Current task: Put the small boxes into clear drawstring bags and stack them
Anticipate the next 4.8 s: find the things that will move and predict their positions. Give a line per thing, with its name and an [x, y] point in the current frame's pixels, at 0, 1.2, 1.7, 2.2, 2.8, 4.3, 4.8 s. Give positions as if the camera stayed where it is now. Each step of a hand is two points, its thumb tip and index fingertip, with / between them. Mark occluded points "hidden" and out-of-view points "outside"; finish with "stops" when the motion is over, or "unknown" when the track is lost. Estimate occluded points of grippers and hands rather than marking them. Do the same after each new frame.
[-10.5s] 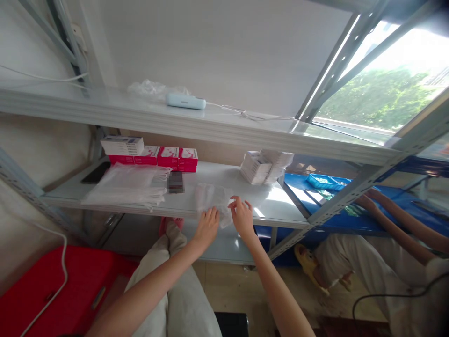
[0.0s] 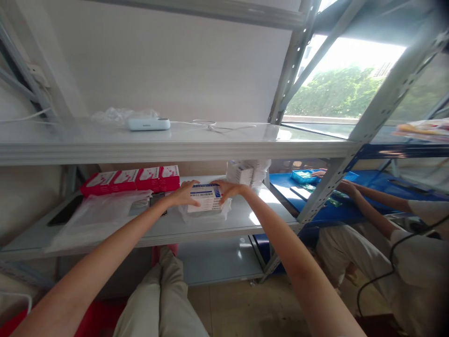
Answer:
clear drawstring bag: [205, 212] [204, 207] [204, 205] [204, 203] [204, 200] [198, 199] [193, 202]
right hand: [220, 204]/[211, 184] [222, 208]/[224, 205] [219, 197]/[220, 198] unknown

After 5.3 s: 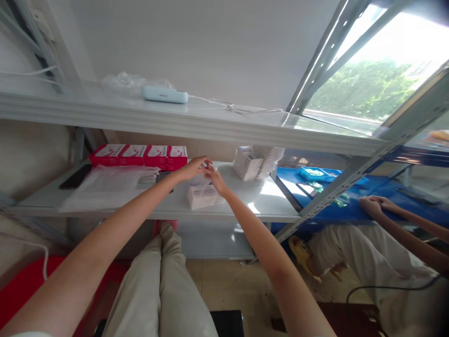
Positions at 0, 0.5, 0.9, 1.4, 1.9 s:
left hand: [209, 171]/[213, 167] [215, 181]/[214, 173] [208, 184]/[207, 184] [208, 180]/[211, 182] [190, 186]/[192, 188]
right hand: [208, 168]/[204, 171] [211, 171]/[210, 178] [211, 180]/[208, 186] [212, 178]/[208, 177] [224, 197]/[227, 202]

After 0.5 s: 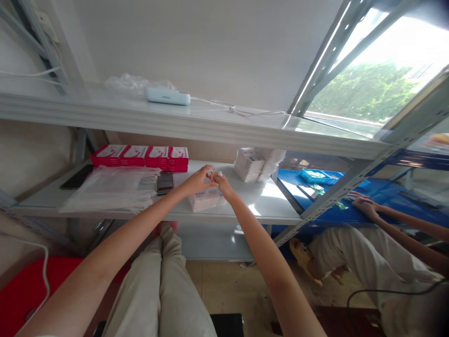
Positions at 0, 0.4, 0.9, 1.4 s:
left hand: [216, 182]/[215, 174] [209, 185]/[209, 185] [210, 182]/[212, 184] [191, 187]/[193, 189]
right hand: [212, 172]/[211, 179] [213, 181]/[210, 187] [213, 179]/[209, 178] [226, 198]/[228, 203]

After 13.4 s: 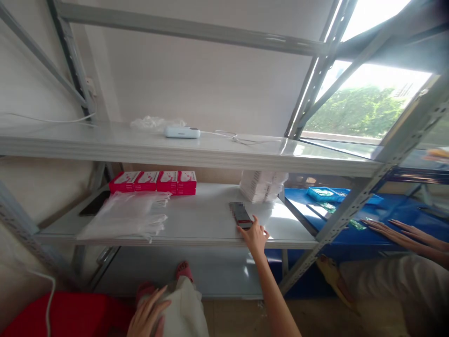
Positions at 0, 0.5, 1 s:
dark smartphone with grey screen: [241, 214] [263, 213] [263, 215]
right hand: [242, 226]/[254, 217] [263, 222]/[276, 218] [247, 224]/[254, 214]

